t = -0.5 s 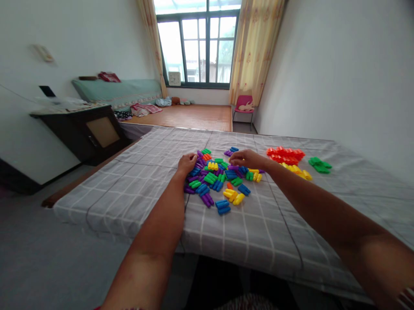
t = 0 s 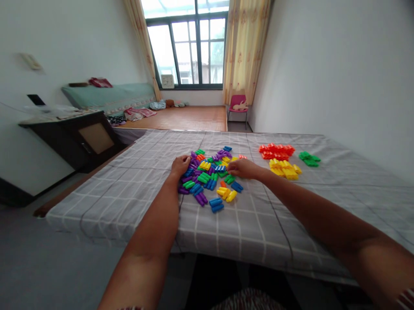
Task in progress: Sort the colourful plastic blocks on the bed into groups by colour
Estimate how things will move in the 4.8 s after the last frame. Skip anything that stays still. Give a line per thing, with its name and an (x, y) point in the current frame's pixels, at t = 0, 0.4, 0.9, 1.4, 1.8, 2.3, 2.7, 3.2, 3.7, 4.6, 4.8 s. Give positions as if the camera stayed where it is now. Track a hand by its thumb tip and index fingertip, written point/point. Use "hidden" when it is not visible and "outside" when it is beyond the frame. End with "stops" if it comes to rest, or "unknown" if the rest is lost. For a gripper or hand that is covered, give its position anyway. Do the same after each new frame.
green plastic block: (215, 177) (219, 171) (298, 138) (317, 160) (317, 161) (319, 162) (322, 163) hidden hidden hidden hidden
green plastic block: (242, 172) (242, 172) (242, 172) (242, 172) (242, 172) (242, 172) (241, 175) (289, 136) (320, 158) stops
right hand: (230, 172)/(227, 173) (218, 177)/(216, 171) (289, 143)/(288, 137) (316, 166)/(315, 161) (316, 167)/(315, 163) (303, 149)/(298, 145) (241, 174)/(236, 175) (280, 143)/(284, 139) (323, 157)/(323, 158) (329, 145)/(330, 141) (273, 144)/(269, 140)

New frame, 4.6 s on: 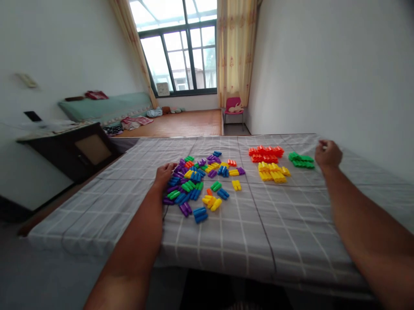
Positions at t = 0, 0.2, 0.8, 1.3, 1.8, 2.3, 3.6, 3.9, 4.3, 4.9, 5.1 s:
green plastic block: (188, 186) (188, 186) (191, 184) (300, 145) (304, 159) (303, 158) hidden hidden hidden hidden hidden
green plastic block: hidden hidden hidden (202, 162) (202, 162) (202, 162) (200, 166) (196, 157) (210, 151) (309, 156) (304, 158)
left hand: (175, 163)/(177, 166) (176, 164)/(180, 166) (177, 164)/(180, 166) (176, 165)/(178, 165) (176, 165)/(178, 165) (178, 166)/(179, 166) (178, 165)/(182, 167) (185, 164)/(188, 165) (183, 167)/(186, 168) (177, 166)/(179, 165) (176, 167)/(178, 166)
right hand: (319, 146)/(320, 141) (260, 148)/(256, 144) (189, 191)/(187, 183) (293, 146)/(301, 145) (307, 153)/(314, 155) (307, 152)/(310, 155) (204, 172)/(203, 165) (190, 160)/(197, 162) (207, 147)/(212, 151) (309, 150)/(314, 151) (302, 155)/(305, 156)

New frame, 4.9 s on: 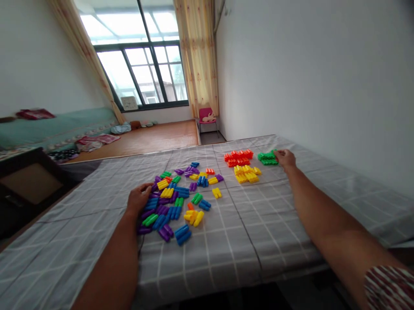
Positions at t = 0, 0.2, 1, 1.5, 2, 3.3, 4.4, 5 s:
green plastic block: (197, 199) (197, 199) (197, 199) (199, 196) (276, 150) (273, 158) (272, 156) hidden
right hand: (271, 149)/(275, 150) (267, 154)/(270, 155) (239, 158)/(238, 157) (198, 201)/(196, 196) (276, 150)/(280, 151) (273, 156)/(277, 157) (276, 152)/(278, 153) (257, 152)/(261, 150)

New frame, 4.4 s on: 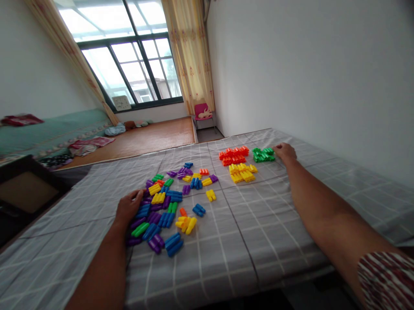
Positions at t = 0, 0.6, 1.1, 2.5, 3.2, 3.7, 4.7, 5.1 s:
left hand: (143, 192)/(146, 191) (144, 192)/(147, 192) (144, 192)/(146, 191) (145, 192)/(147, 192) (146, 193)/(148, 192) (146, 193)/(148, 192) (133, 188)/(143, 190) (135, 187)/(144, 190)
right hand: (273, 148)/(275, 149) (254, 149)/(257, 147) (256, 148)/(261, 147) (258, 158)/(263, 157) (259, 159)/(261, 155) (274, 148)/(275, 151) (274, 142)/(269, 138) (201, 184)/(191, 183)

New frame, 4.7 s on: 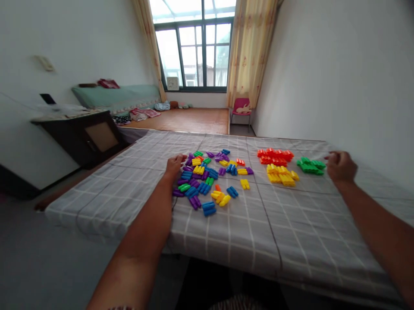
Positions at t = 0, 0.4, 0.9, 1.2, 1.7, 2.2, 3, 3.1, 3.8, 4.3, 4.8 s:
blue plastic block: (233, 170) (232, 169) (242, 166) (315, 168) (322, 186) (325, 184) (325, 187) stops
blue plastic block: hidden hidden (232, 172) (232, 172) (232, 172) (232, 172) (232, 172) (232, 172) (225, 174) (340, 183) (334, 187)
right hand: (330, 154)/(324, 148) (236, 169)/(226, 166) (243, 172)/(240, 169) (305, 170)/(316, 169) (315, 188)/(324, 185) (318, 186)/(327, 185) (302, 172)/(304, 166) (271, 171)/(270, 166) (225, 179)/(222, 170) (339, 183)/(347, 182) (342, 188)/(343, 189)

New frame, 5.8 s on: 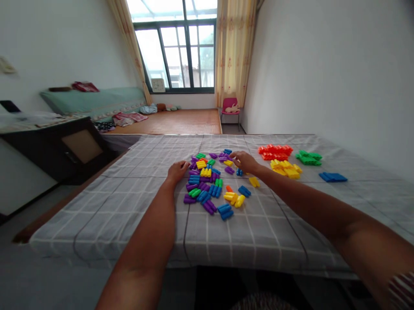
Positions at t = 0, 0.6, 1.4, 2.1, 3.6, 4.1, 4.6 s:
left hand: (188, 163)/(189, 167) (189, 163)/(190, 167) (188, 163)/(190, 166) (187, 163)/(187, 164) (183, 179)/(186, 178) (181, 187)/(183, 185) (189, 171)/(192, 170)
right hand: (233, 161)/(229, 159) (200, 180)/(193, 177) (194, 173)/(189, 171) (257, 159)/(257, 160) (234, 166)/(229, 165) unknown

